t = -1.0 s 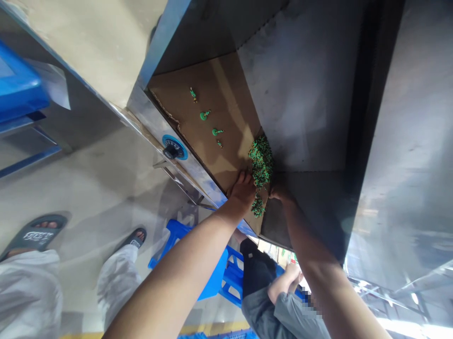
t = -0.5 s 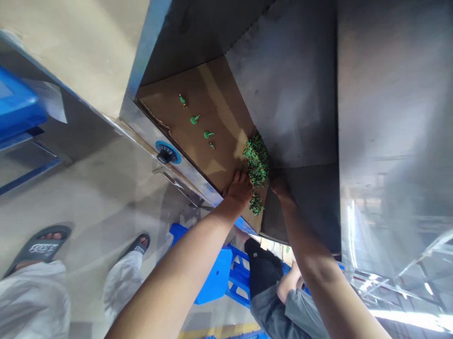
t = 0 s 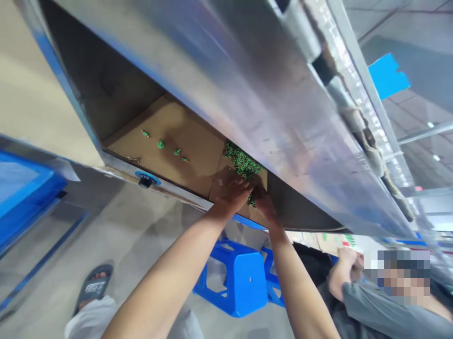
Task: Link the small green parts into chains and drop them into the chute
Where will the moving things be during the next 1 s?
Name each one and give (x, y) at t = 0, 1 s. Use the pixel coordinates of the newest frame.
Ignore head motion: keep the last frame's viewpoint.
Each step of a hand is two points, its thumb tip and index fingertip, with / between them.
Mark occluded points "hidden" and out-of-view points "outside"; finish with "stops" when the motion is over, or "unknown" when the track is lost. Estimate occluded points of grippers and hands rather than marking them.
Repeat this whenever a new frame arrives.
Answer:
left hand: (248, 198)/(250, 190) (234, 201)/(241, 200)

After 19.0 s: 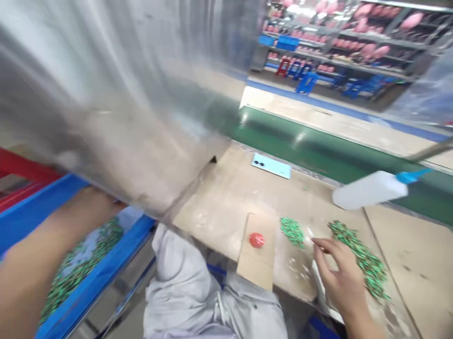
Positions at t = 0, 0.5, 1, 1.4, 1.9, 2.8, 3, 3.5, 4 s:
small bunch of green and gold parts: hidden hidden (204, 276) (240, 229) (239, 233) (252, 255) (248, 257) (249, 255) (259, 244)
tiny green part: hidden hidden hidden hidden (302, 225) (276, 253) (272, 255) (268, 254) (277, 239)
right hand: (316, 246)/(312, 243) (292, 219)/(286, 218) (291, 220)/(289, 224) (303, 227)/(300, 226) (305, 228)/(302, 228) (277, 254)/(276, 255) (272, 258)/(272, 256) (269, 256)/(268, 255) (279, 240)/(279, 241)

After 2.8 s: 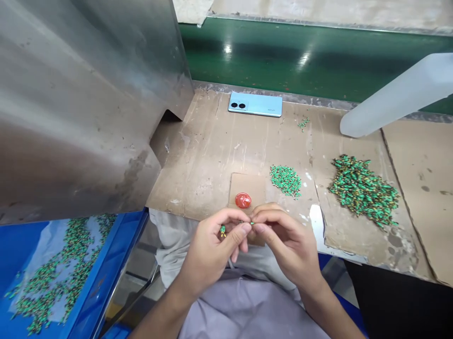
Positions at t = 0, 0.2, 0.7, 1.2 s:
small bunch of green and gold parts: (224, 231) (222, 232) (226, 227) (231, 216)
tiny green part: (253, 223) (249, 225) (247, 222) (260, 201)
left hand: (251, 222)/(249, 224) (247, 225)/(246, 229) (245, 222)/(245, 229) (237, 215)/(244, 213)
right hand: (254, 223)/(251, 226) (251, 226)/(247, 228) (249, 224)/(246, 224) (263, 202)/(262, 203)

